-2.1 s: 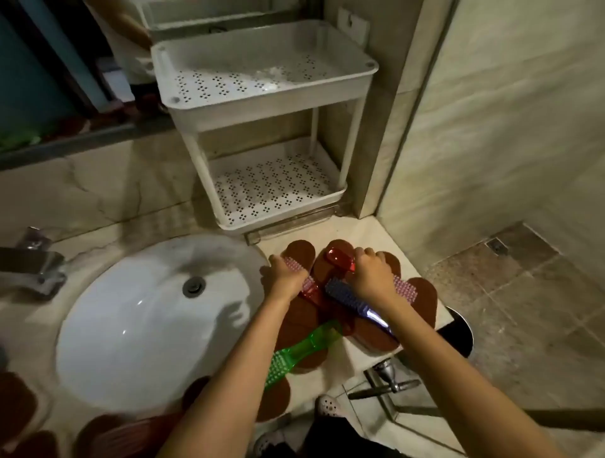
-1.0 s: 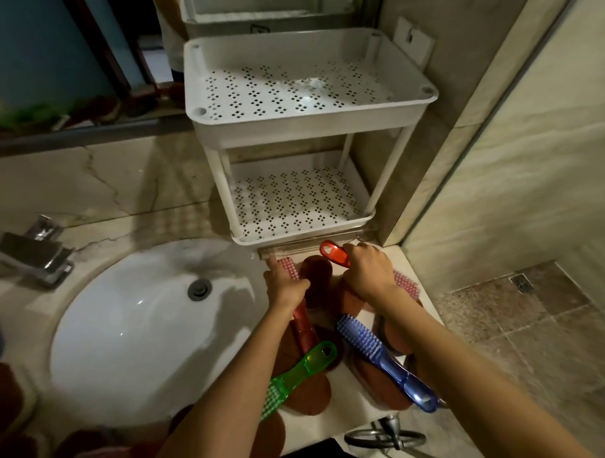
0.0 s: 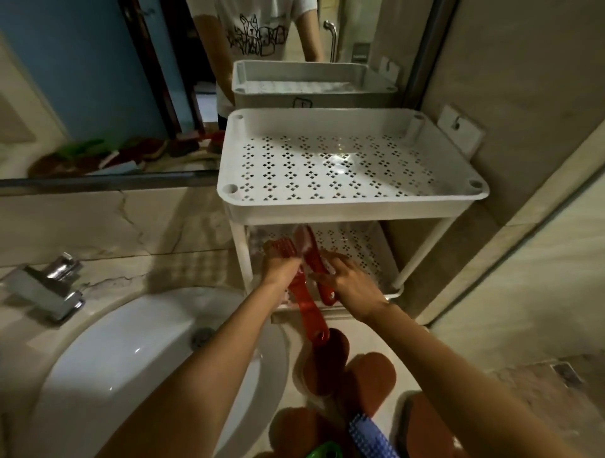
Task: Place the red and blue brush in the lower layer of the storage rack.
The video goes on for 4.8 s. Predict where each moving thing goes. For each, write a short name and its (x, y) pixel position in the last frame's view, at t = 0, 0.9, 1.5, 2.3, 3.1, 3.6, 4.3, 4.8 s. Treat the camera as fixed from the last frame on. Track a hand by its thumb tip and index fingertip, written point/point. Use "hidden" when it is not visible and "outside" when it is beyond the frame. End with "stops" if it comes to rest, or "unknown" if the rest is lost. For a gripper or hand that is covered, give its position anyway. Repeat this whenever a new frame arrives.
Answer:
red scrub brush: (302, 293) (287, 270) (275, 254) (268, 249) (270, 257) stops
red scrub brush: (316, 264) (323, 260) (302, 261) (287, 249) stops
blue scrub brush: (372, 439) (372, 439) (372, 439) (372, 439) outside (354, 425) (347, 382) (368, 315)
green scrub brush: (324, 450) (324, 450) (324, 450) (324, 450) outside outside outside (329, 318)
left hand: (302, 259)/(306, 261) (301, 273)/(287, 269) (271, 272)/(262, 247) (287, 268)/(282, 246) outside/(318, 441) outside/(266, 456) (242, 433)/(263, 392) (303, 289)/(334, 267)
right hand: (327, 289)/(306, 271) (330, 271)/(322, 267) (315, 273)/(308, 262) (309, 273)/(310, 258) outside/(385, 422) (321, 453)/(323, 396) (311, 385)/(325, 356) (345, 293)/(359, 286)

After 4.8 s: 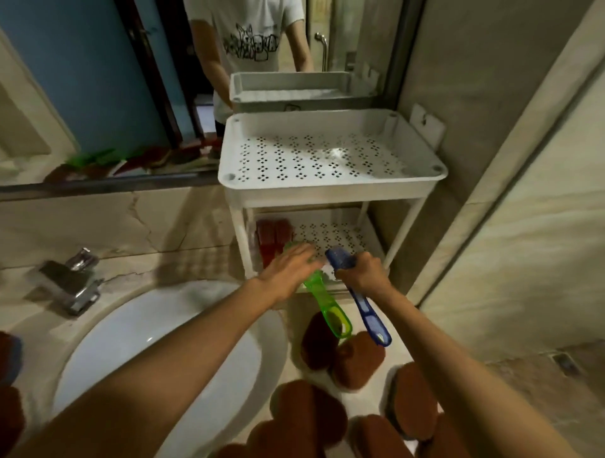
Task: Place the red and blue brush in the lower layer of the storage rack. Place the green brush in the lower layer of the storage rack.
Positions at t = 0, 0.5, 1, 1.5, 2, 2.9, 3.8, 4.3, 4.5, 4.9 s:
blue scrub brush: (359, 296) (357, 265) (355, 259) (348, 250) (333, 244) (323, 248) stops
green scrub brush: (319, 290) (323, 260) (324, 255) (314, 247) (303, 245) stops
left hand: (297, 270)/(325, 251) (325, 238)/(328, 219) (310, 239)/(325, 206) (313, 259)/(327, 247) (304, 260)/(304, 253) (293, 247)/(294, 239) outside outside outside outside
right hand: (335, 273)/(348, 268) (337, 243)/(344, 247) (329, 242)/(342, 234) (352, 252)/(354, 242) (337, 249)/(336, 243) (318, 249)/(320, 238) outside outside outside outside

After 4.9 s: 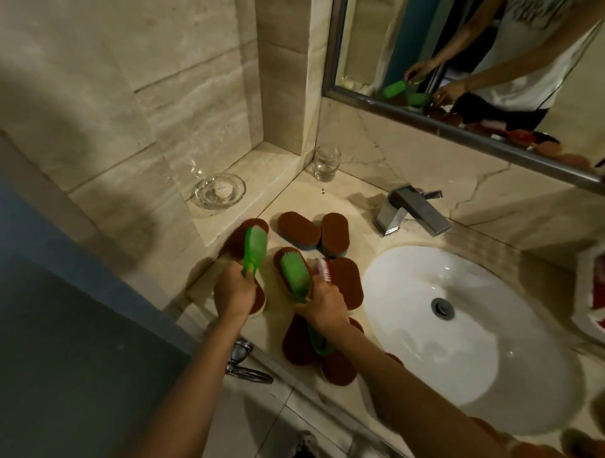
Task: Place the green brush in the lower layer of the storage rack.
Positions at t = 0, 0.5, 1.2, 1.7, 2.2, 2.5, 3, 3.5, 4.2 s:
green scrub brush: (251, 267) (458, 262) outside outside outside outside outside outside outside
green scrub brush: (304, 300) (510, 309) outside outside outside stops
left hand: (247, 267)/(246, 274) (437, 263)/(445, 276) outside outside outside outside outside outside outside
right hand: (294, 302)/(304, 280) (490, 303)/(510, 308) outside outside outside outside outside outside outside

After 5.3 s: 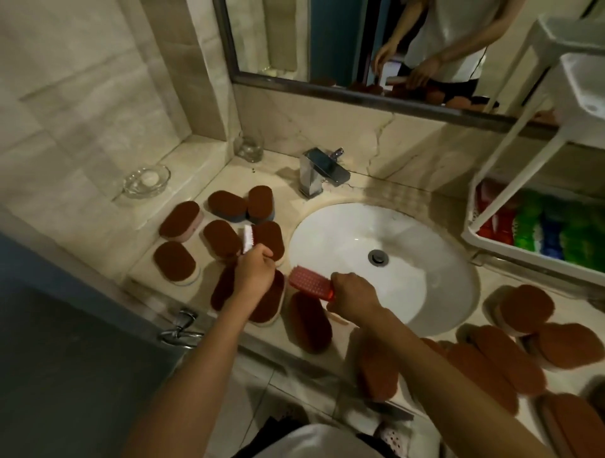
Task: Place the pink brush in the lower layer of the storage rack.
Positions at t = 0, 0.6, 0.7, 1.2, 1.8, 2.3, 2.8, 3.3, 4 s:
red brush with pink bristles: (333, 293) (335, 258) (338, 254) (440, 253) outside (569, 252) outside (592, 230) (576, 242)
red brush with pink bristles: (248, 253) (247, 242) (246, 233) (345, 244) (555, 256) (537, 219) (521, 225) (519, 229) (510, 230)
left hand: (264, 257)/(270, 255) (262, 253)/(249, 242) (256, 242)/(243, 227) (331, 252)/(333, 240) (538, 259)/(543, 241) (531, 229)/(527, 216) (536, 230)/(527, 224) (528, 248)/(544, 234) (522, 237)/(520, 226)
right hand: (328, 298)/(331, 285) (330, 262)/(337, 253) (336, 255)/(341, 248) (425, 251)/(439, 245) outside (579, 260)/(575, 249) (603, 241)/outside (597, 225)/(580, 219) (576, 245)/(556, 236)

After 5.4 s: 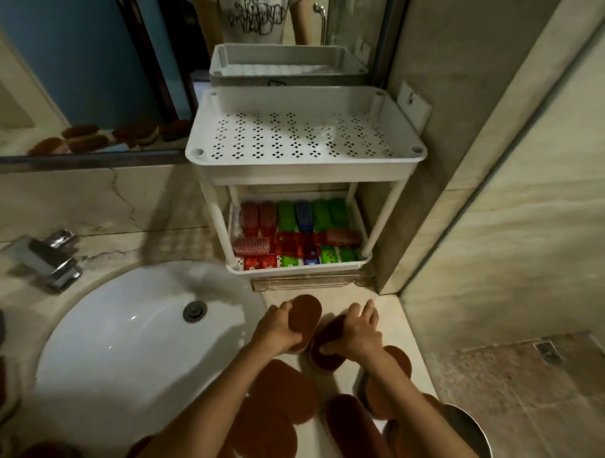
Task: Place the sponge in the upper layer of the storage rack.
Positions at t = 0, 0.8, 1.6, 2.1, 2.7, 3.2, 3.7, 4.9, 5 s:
brown and pink oval sponge: (301, 321) (299, 304) (250, 89) (255, 134) (240, 117) (238, 117) stops
brown and pink oval sponge: (332, 342) (337, 331) (304, 117) (305, 116) (279, 116) stops
brown and pink oval sponge: (264, 430) (264, 430) hidden hidden hidden hidden hidden (257, 413) (261, 404)
brown and dark gray oval sponge: (286, 389) (286, 389) hidden hidden hidden hidden hidden (281, 385) (286, 375)
left hand: (302, 335)/(291, 301) (313, 317)/(287, 286) (265, 74)/(230, 58) (255, 130)/(263, 99) (242, 125)/(245, 103) (241, 123)/(242, 94) (229, 93)/(221, 73) (292, 455)/(248, 380) (294, 449)/(248, 374)
right hand: (322, 347)/(351, 307) (325, 348)/(349, 299) (276, 135)/(313, 59) (292, 136)/(295, 87) (265, 130)/(273, 101) (269, 137)/(275, 101) (275, 132)/(285, 85) (296, 415)/(295, 375) (296, 407)/(300, 369)

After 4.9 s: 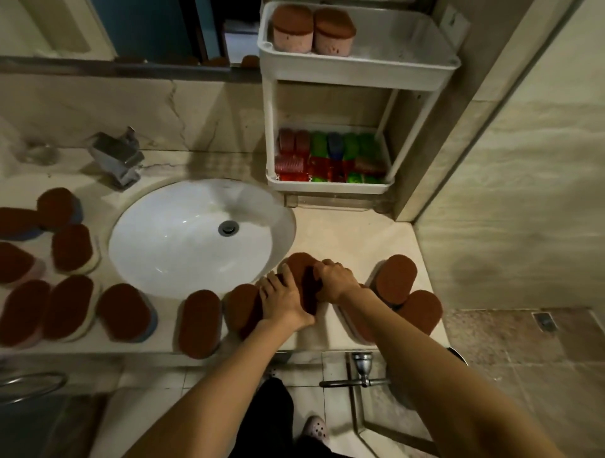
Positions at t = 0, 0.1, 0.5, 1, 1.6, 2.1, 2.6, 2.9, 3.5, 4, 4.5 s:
brown and pink oval sponge: (282, 300) (285, 293) (307, 189) (362, 1) (384, 8) (382, 17) (375, 28) (374, 28) (366, 24) (370, 24) outside
brown and dark gray oval sponge: (305, 275) (310, 267) (348, 168) (439, 13) outside (417, 10) (413, 17) (406, 25) (399, 23) (401, 20) outside
left hand: (313, 315)/(281, 261) (316, 309)/(282, 256) (334, 214)/(303, 149) (391, 43)/outside (384, 39)/outside (389, 42)/outside (371, 43)/(370, 20) (381, 48)/(372, 25) (379, 37)/(375, 16) (377, 37)/(375, 16) outside
right hand: (317, 292)/(318, 267) (319, 285)/(322, 262) (344, 202)/(361, 186) (414, 52)/(442, 39) (410, 16)/(432, 2) (407, 29)/(426, 12) (404, 35)/(417, 24) (399, 46)/(410, 28) (404, 35)/(409, 23) (399, 36)/(403, 23) (371, 19)/(369, 4)

